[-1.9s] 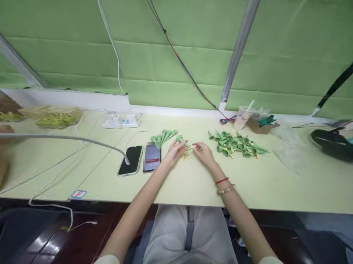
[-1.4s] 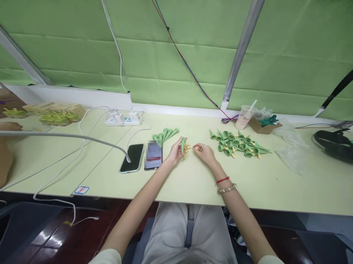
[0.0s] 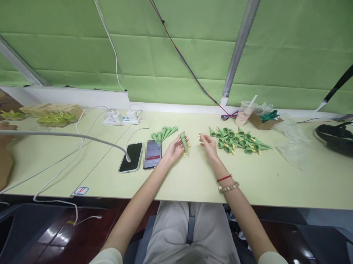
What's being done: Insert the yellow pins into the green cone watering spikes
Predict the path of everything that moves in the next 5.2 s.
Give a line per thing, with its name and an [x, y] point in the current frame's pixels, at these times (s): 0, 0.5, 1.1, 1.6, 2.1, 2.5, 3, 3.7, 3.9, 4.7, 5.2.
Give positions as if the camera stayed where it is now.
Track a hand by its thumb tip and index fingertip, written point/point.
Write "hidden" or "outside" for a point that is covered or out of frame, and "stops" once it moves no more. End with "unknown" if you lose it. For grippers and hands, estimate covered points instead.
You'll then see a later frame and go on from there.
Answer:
small yellow pin: [201, 135] [193, 139] [188, 143] [188, 144] [186, 145] [185, 147] [186, 147] [187, 147] [186, 148] stops
left hand: [181, 135]/[184, 132] [181, 134]/[186, 134] [182, 136]/[188, 134] [185, 138]/[187, 138] [184, 138]/[186, 138] [182, 139]/[186, 140] [186, 139]/[189, 140] [183, 136]/[185, 148] [183, 136]/[184, 149] [178, 136]/[181, 143] [181, 139]/[185, 143]
right hand: [201, 134]/[199, 135] [193, 139]/[191, 138] [189, 143]/[187, 143] [188, 144]/[187, 143] [186, 144]/[185, 145] [185, 149]/[185, 150] [189, 143]/[191, 155] [187, 149]/[185, 147] [188, 148]/[185, 149] [183, 148]/[181, 150] [184, 143]/[186, 153]

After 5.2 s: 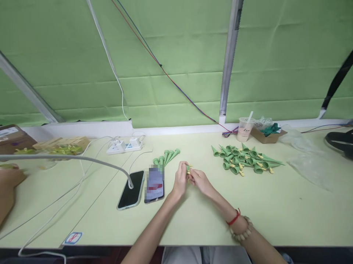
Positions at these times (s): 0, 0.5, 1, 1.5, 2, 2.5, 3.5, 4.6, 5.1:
left hand: [185, 164]/[189, 167] [186, 163]/[191, 167] [186, 164]/[192, 166] [181, 159]/[186, 163] [186, 159]/[191, 165] [188, 164]/[193, 169] [187, 162]/[187, 179] unknown
right hand: [188, 168]/[192, 179] [191, 168]/[194, 179] [192, 166]/[192, 181] [189, 170]/[188, 175] [190, 173]/[189, 174] [191, 172]/[192, 181] [188, 174]/[191, 180] [196, 162]/[192, 168] [194, 173]/[188, 169]

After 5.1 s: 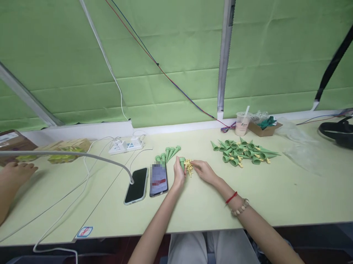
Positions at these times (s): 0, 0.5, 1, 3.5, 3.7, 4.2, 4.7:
green cone watering spike: [182, 162] [185, 162] [192, 164] [197, 163] [197, 162] [193, 160] [184, 161]
small yellow pin: [189, 162] [191, 164] [196, 162] [196, 159] [192, 158] [194, 157] [195, 157]
left hand: [179, 155]/[185, 162] [182, 157]/[188, 162] [194, 163]/[194, 160] [175, 161]/[177, 158] [185, 147]/[190, 149] [191, 156]/[195, 158] [181, 150]/[189, 151]
right hand: [195, 167]/[189, 164] [196, 167]/[193, 165] [199, 162]/[197, 160] [197, 157]/[195, 159] [194, 159]/[193, 161] [189, 169]/[187, 169] [197, 156]/[196, 154]

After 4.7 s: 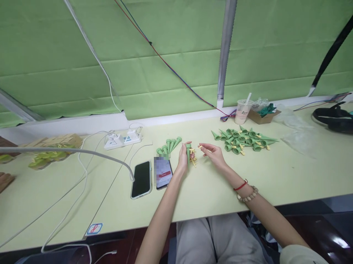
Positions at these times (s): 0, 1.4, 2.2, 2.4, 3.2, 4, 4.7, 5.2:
small yellow pin: [199, 147] [197, 153] [195, 151] [196, 152] [198, 154] [198, 155] [196, 156] [198, 154]
left hand: [184, 142]/[192, 142] [194, 145]/[194, 147] [188, 145]/[190, 145] [193, 147]/[193, 146] [193, 148]/[194, 146] [195, 151]/[198, 150] [193, 149]/[196, 150] [195, 150]/[193, 148]
right hand: [201, 147]/[199, 144] [196, 156]/[196, 156] [198, 152]/[198, 149] [197, 152]/[197, 152] [199, 148]/[198, 159] [200, 149]/[200, 165] [197, 153]/[197, 165] [197, 152]/[200, 161]

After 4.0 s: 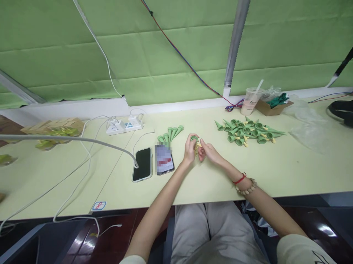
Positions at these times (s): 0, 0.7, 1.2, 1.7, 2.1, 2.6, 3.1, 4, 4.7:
left hand: [196, 140]/[199, 139] [193, 138]/[197, 140] [196, 139]/[194, 137] [196, 135]/[194, 131] [197, 134]/[196, 135] [199, 138]/[197, 136] [197, 138]/[196, 136] [193, 137]/[196, 141] [193, 139]/[195, 141]
right hand: [201, 138]/[200, 155] [197, 142]/[197, 154] [198, 141]/[200, 151] [200, 138]/[201, 146] [199, 142]/[201, 148] [199, 139]/[200, 152] [196, 145]/[197, 150] [197, 145]/[198, 152] [196, 143]/[197, 154]

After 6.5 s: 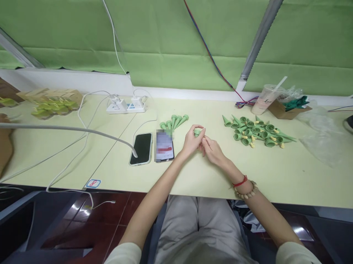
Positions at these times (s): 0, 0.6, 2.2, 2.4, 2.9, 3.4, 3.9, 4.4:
left hand: [207, 129]/[204, 129] [205, 131]/[203, 133] [203, 130]/[202, 132] [196, 125]/[198, 129] [195, 127]/[200, 132] [194, 127]/[198, 131] [196, 129]/[199, 132] [197, 131]/[200, 132]
right hand: [202, 138]/[200, 146] [202, 136]/[200, 147] [201, 135]/[200, 145] [197, 141]/[199, 138] [197, 141]/[204, 141] [199, 139]/[199, 141] [201, 139]/[201, 147] [202, 137]/[200, 147]

